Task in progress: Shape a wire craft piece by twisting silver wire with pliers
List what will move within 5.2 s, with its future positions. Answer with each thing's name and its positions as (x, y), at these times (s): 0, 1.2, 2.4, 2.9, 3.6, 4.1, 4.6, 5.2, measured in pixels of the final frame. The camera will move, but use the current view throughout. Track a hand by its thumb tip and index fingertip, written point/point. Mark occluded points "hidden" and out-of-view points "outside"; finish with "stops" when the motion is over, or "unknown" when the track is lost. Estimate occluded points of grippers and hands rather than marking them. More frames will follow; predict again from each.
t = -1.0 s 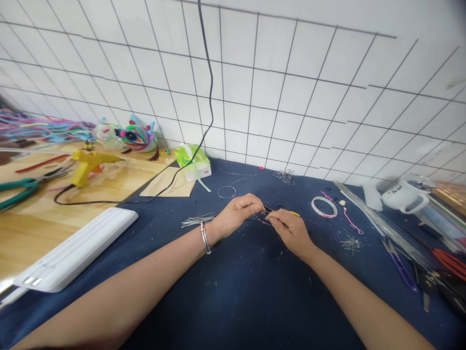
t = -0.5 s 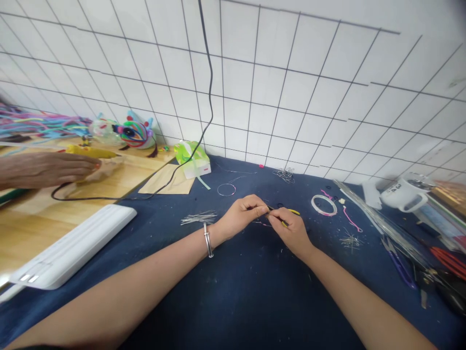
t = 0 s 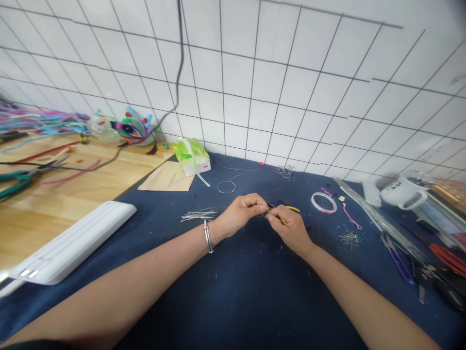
looped silver wire craft piece: (264, 214) (265, 218) (265, 216) (266, 220) (268, 219) (266, 223) (268, 219) (267, 219)
right hand: (272, 217)/(270, 222) (277, 213)/(275, 218) (276, 213)/(272, 214) (276, 210)/(272, 212) (281, 207)/(276, 209) (277, 210)/(274, 214) (279, 207)/(275, 210) (279, 207)/(275, 208)

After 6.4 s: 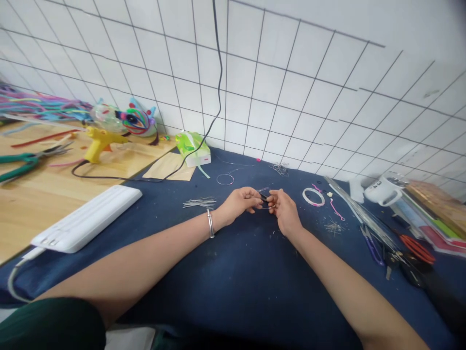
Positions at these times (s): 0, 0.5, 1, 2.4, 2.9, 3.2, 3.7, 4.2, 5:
looped silver wire craft piece: (265, 198) (262, 193) (264, 195) (233, 232) (232, 226) (232, 225) (232, 224) (230, 224) (235, 215)
short straight silver wire: hidden hidden hidden hidden hidden hidden (186, 189) (187, 190) (230, 197)
left hand: (261, 202)/(261, 199) (259, 196)/(257, 195) (258, 194)/(260, 192) (235, 228)/(238, 231) (231, 227)/(235, 227) (231, 225)/(236, 225) (231, 223)/(236, 224) (232, 222)/(235, 223) (234, 210)/(237, 211)
right hand: (280, 193)/(271, 194) (266, 201)/(265, 205) (266, 202)/(264, 206) (223, 192)/(222, 195) (199, 194)/(203, 195) (199, 192)/(202, 194) (195, 185)/(199, 187) (196, 185)/(197, 186) (240, 194)/(240, 196)

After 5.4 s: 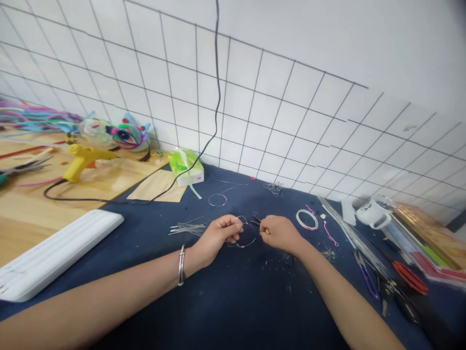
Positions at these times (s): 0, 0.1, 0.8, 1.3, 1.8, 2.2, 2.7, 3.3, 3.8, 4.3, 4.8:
looped silver wire craft piece: (244, 233) (248, 226) (249, 221) (251, 229) (251, 231) (250, 233) (251, 235) (251, 234) (250, 234) (243, 228) (243, 228)
short straight silver wire: (254, 224) (255, 222) (257, 219) (261, 217) (260, 216) (259, 212) (258, 213) (259, 213) (258, 212) (254, 211) (254, 211)
tangled bunch of bent silver wires: (274, 189) (274, 189) (274, 189) (274, 189) (274, 189) (274, 189) (272, 189) (277, 187) (278, 186) (281, 196) (276, 194)
left hand: (242, 225)/(242, 228) (247, 218)/(247, 223) (247, 212)/(248, 215) (253, 222)/(252, 223) (255, 227)/(253, 226) (254, 225)/(252, 225) (254, 223)/(252, 224) (254, 223)/(252, 224) (254, 222)/(252, 224) (254, 209)/(254, 198) (282, 189)/(282, 187)
right hand: (264, 233)/(264, 235) (264, 232)/(263, 234) (265, 214)/(262, 216) (264, 215)/(261, 219) (262, 217)/(259, 220) (280, 196)/(277, 195) (281, 190)/(278, 186) (282, 190)/(281, 181) (286, 183)/(287, 178) (291, 192)/(293, 187) (292, 194)/(290, 186)

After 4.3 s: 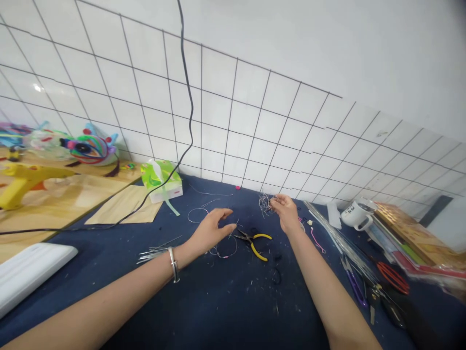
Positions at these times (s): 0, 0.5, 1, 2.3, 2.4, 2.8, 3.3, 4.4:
tangled bunch of bent silver wires: (266, 205) (262, 204) (258, 203) (254, 200) (253, 204) (258, 198) (256, 197) (259, 206)
left hand: (235, 225)/(235, 212) (263, 201)/(264, 199) (261, 197)/(260, 199) (256, 196)/(256, 194) (258, 198)/(257, 196) (255, 194)/(253, 192) (256, 193)/(254, 191) (264, 201)/(263, 200)
right hand: (275, 202)/(277, 196) (275, 205)/(272, 197) (262, 210)/(263, 197) (262, 207)/(262, 193) (260, 208)/(261, 195) (272, 202)/(271, 197) (273, 201)/(272, 194) (263, 209)/(262, 197)

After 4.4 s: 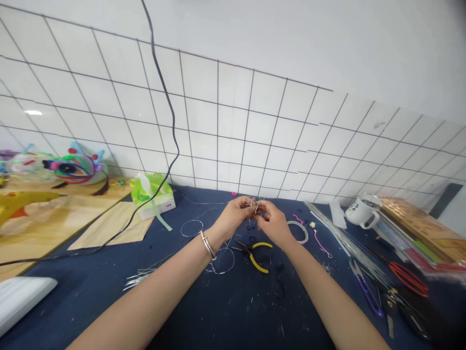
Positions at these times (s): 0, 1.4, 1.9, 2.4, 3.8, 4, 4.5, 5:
tangled bunch of bent silver wires: (253, 214) (253, 204) (259, 206) (259, 207) (255, 207) (256, 205) (250, 206) (262, 211)
left hand: (258, 208)/(256, 207) (248, 198)/(247, 198) (251, 203)/(256, 198) (250, 216)/(254, 206) (252, 203)/(255, 202) (250, 198)/(252, 199) (247, 196)/(249, 196) (255, 210)/(256, 207)
right hand: (258, 217)/(256, 204) (255, 219)/(260, 195) (264, 211)/(263, 199) (265, 211)/(263, 200) (269, 209)/(266, 203) (272, 206)/(270, 201) (276, 202)/(273, 199) (266, 212)/(265, 206)

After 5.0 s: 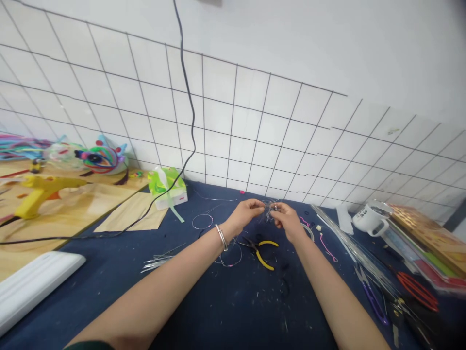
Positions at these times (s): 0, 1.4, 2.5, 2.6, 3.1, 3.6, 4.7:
tangled bunch of bent silver wires: (269, 211) (256, 198) stops
left hand: (264, 209)/(265, 206) (229, 231)/(232, 229) (221, 248)/(221, 246) (220, 248)/(220, 246) (216, 246)/(218, 247) (214, 248)/(219, 248) (229, 252)/(229, 248)
right hand: (274, 211)/(273, 206) (271, 242)/(267, 239) (239, 236)/(238, 237) (236, 236)/(238, 238) (233, 233)/(236, 235) (246, 238)/(243, 239) (244, 253)/(237, 251)

